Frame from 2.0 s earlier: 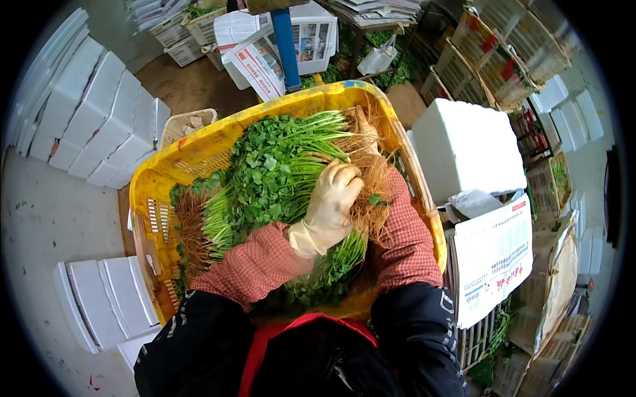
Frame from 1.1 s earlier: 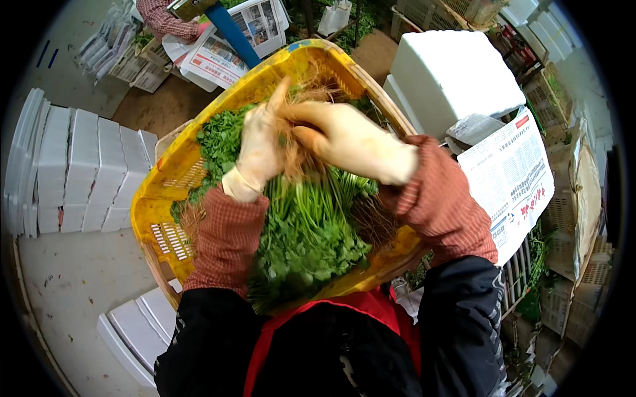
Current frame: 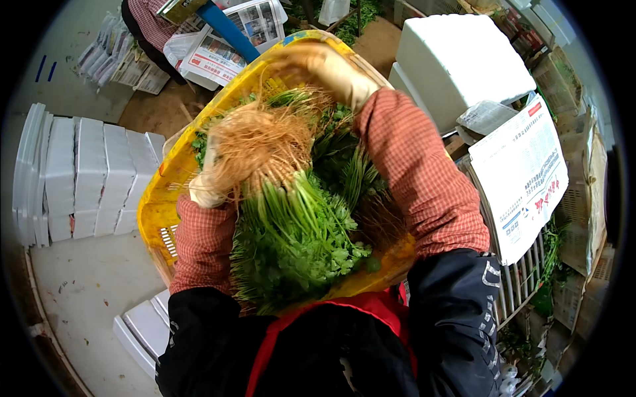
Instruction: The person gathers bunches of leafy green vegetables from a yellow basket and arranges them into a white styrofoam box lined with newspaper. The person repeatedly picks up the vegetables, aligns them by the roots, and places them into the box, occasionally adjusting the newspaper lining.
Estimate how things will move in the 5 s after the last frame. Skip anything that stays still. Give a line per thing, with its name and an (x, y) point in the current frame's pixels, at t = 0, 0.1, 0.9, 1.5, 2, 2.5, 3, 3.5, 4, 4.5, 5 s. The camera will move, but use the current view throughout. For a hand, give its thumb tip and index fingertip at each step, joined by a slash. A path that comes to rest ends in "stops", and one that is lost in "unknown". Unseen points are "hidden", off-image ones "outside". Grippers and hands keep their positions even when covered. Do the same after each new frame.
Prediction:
large bunch of cilantro with roots: (283, 203) (275, 205) (263, 210) (134, 240) (230, 314) (515, 358) (519, 285) (527, 283) (521, 282) (527, 276) (523, 269)
left hand: (264, 147)/(268, 119) (262, 142)/(261, 129) (230, 165)/(228, 161) (127, 199)/(123, 191) (151, 319)/(135, 288) (535, 323)/(536, 323) (541, 255)/(534, 253) (543, 240)/(541, 220) (510, 239)/(515, 220) (525, 321)/(529, 317) (508, 315)/(509, 310)
right hand: (290, 46)/(268, 50) (308, 26)/(292, 23) (278, 109)/(277, 100) (281, 110)/(282, 107) (430, 376)/(572, 262) (518, 374)/(546, 329) (524, 296)/(531, 296) (530, 289)/(541, 285) (525, 289)/(530, 285) (518, 304)/(516, 300) (503, 317)/(505, 314)

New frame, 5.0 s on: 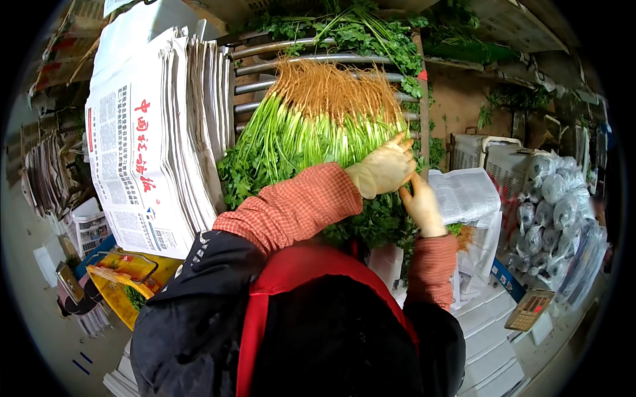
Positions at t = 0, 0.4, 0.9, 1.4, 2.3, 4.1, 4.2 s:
large bunch of cilantro with roots: (318, 141) (318, 138) (316, 140) (309, 141) (297, 152) (327, 155) (333, 152)
left hand: (409, 176)/(410, 162) (400, 183)/(405, 176) (404, 189)/(402, 188) (399, 196)/(393, 193) (360, 155)/(353, 130) (270, 128)/(248, 111) (254, 125)/(230, 111)
right hand: (404, 183)/(408, 173) (383, 106)/(390, 105) (387, 97)/(388, 90) (372, 86)/(375, 86) (352, 88)/(352, 78) (413, 94)/(418, 81) (432, 103)/(439, 91)

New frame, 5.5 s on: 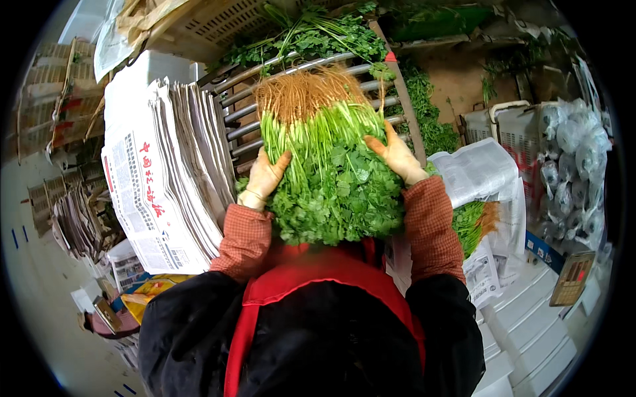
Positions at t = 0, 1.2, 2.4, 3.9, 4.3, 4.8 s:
large bunch of cilantro with roots: (328, 157) (494, 323) (470, 290) (470, 286) (461, 292) (446, 332)
newspaper sheet with red title and blue picture: (144, 189) (144, 189) (144, 189) (144, 189) (144, 189) (152, 213)
left hand: (288, 155)/(268, 142) (429, 228)/(435, 201) (456, 260)/(455, 239) (436, 273)/(449, 255) (453, 287)/(463, 273) (167, 209)/(153, 212)
right hand: (366, 138)/(386, 120) (466, 291)/(490, 262) (463, 277)/(474, 274) (455, 255)/(467, 245) (462, 247)/(472, 238) (464, 268)/(475, 256)

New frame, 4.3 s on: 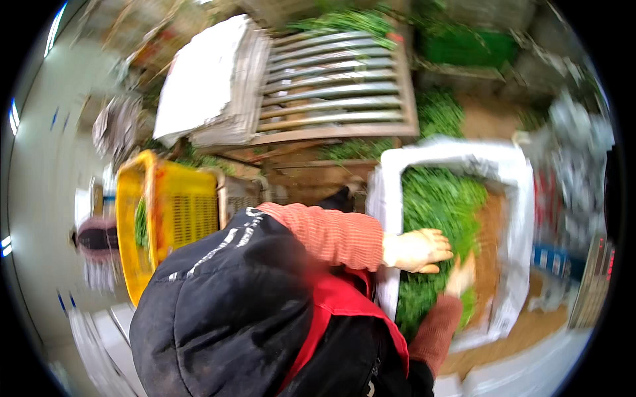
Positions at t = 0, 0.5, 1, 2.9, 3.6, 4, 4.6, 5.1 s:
large bunch of cilantro with roots: (442, 283) (419, 314) stops
newspaper sheet with red title and blue picture: (199, 79) (188, 93) (191, 83) (158, 28) (252, 4) outside (450, 43) (347, 131)
newspaper sheet with black-and-white photos: hidden hidden hidden hidden (246, 56) (250, 30) (295, 56) (200, 56)
left hand: (432, 269)/(448, 252) (201, 91)/(191, 93) (173, 69)/(176, 69) (77, 51)/(93, 30) (198, 52)/(194, 39) (249, 70)/(271, 61) (240, 66)/(246, 66) (400, 178)/(421, 175)
right hand: (458, 257)/(472, 250) (457, 290)/(472, 276) (373, 144)/(376, 127) (324, 47)/(301, 28) (292, 36)/(291, 37) (274, 50)/(278, 44) (485, 138)/(485, 146) (390, 344)/(411, 332)

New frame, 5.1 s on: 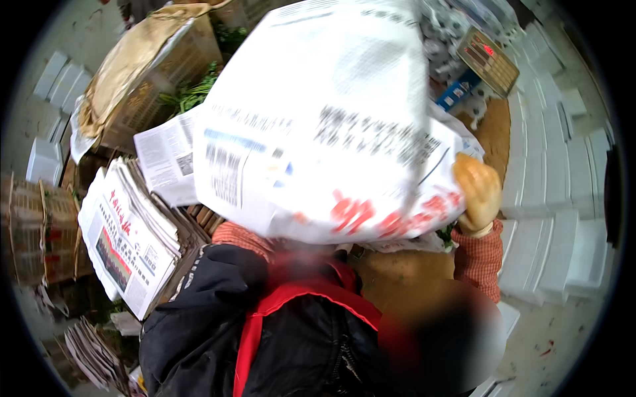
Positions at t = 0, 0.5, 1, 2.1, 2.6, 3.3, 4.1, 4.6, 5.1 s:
newspaper sheet with red title and blue picture: (323, 129) (419, 179) (445, 181) (485, 143) (438, 148) (461, 123) (429, 148) (405, 151) (344, 162)
newspaper sheet with black-and-white photos: (169, 159) (240, 156) (240, 156) (240, 156) (240, 156) (240, 156) (240, 156) (240, 156) (200, 187)
left hand: (358, 135)/(362, 126) (287, 158)/(295, 158) (386, 114)/(377, 105) (371, 69)/(372, 64) (323, 134)/(327, 131) (358, 61)/(355, 56) (405, 144)/(403, 123) (373, 167)/(369, 151) (256, 276)/(256, 274)
right hand: (454, 186)/(453, 164) (448, 262)/(446, 245) (441, 253)/(457, 246) (512, 224)/(514, 217) (457, 243)/(457, 236) (519, 216)/(521, 207) (454, 177)/(462, 162) (447, 173)/(450, 162) (287, 173)/(279, 175)

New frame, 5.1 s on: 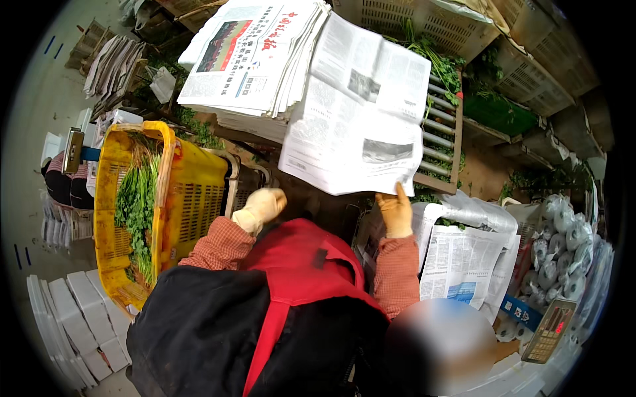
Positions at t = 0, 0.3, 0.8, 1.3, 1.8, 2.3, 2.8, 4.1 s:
newspaper sheet with black-and-white photos: (358, 109) (377, 90) (393, 94) (388, 54) (263, 24) (247, 51) stops
small bunch of cilantro with roots: hidden hidden hidden hidden (172, 184) (172, 184) (164, 191) (174, 155)
left hand: (285, 200)/(286, 198) (349, 169)/(353, 164) (339, 118)/(350, 134) (371, 56)/(373, 64) (183, 70)/(156, 74) (129, 185)/(129, 185) (147, 172)/(144, 173) (152, 149)/(148, 146)
right hand: (401, 185)/(394, 177) (475, 126)/(457, 102) (380, 146)/(393, 123) (387, 124)/(392, 109) (328, 29)/(314, 21) (283, 116)/(278, 99) (286, 134)/(288, 119) (177, 183)/(173, 175)

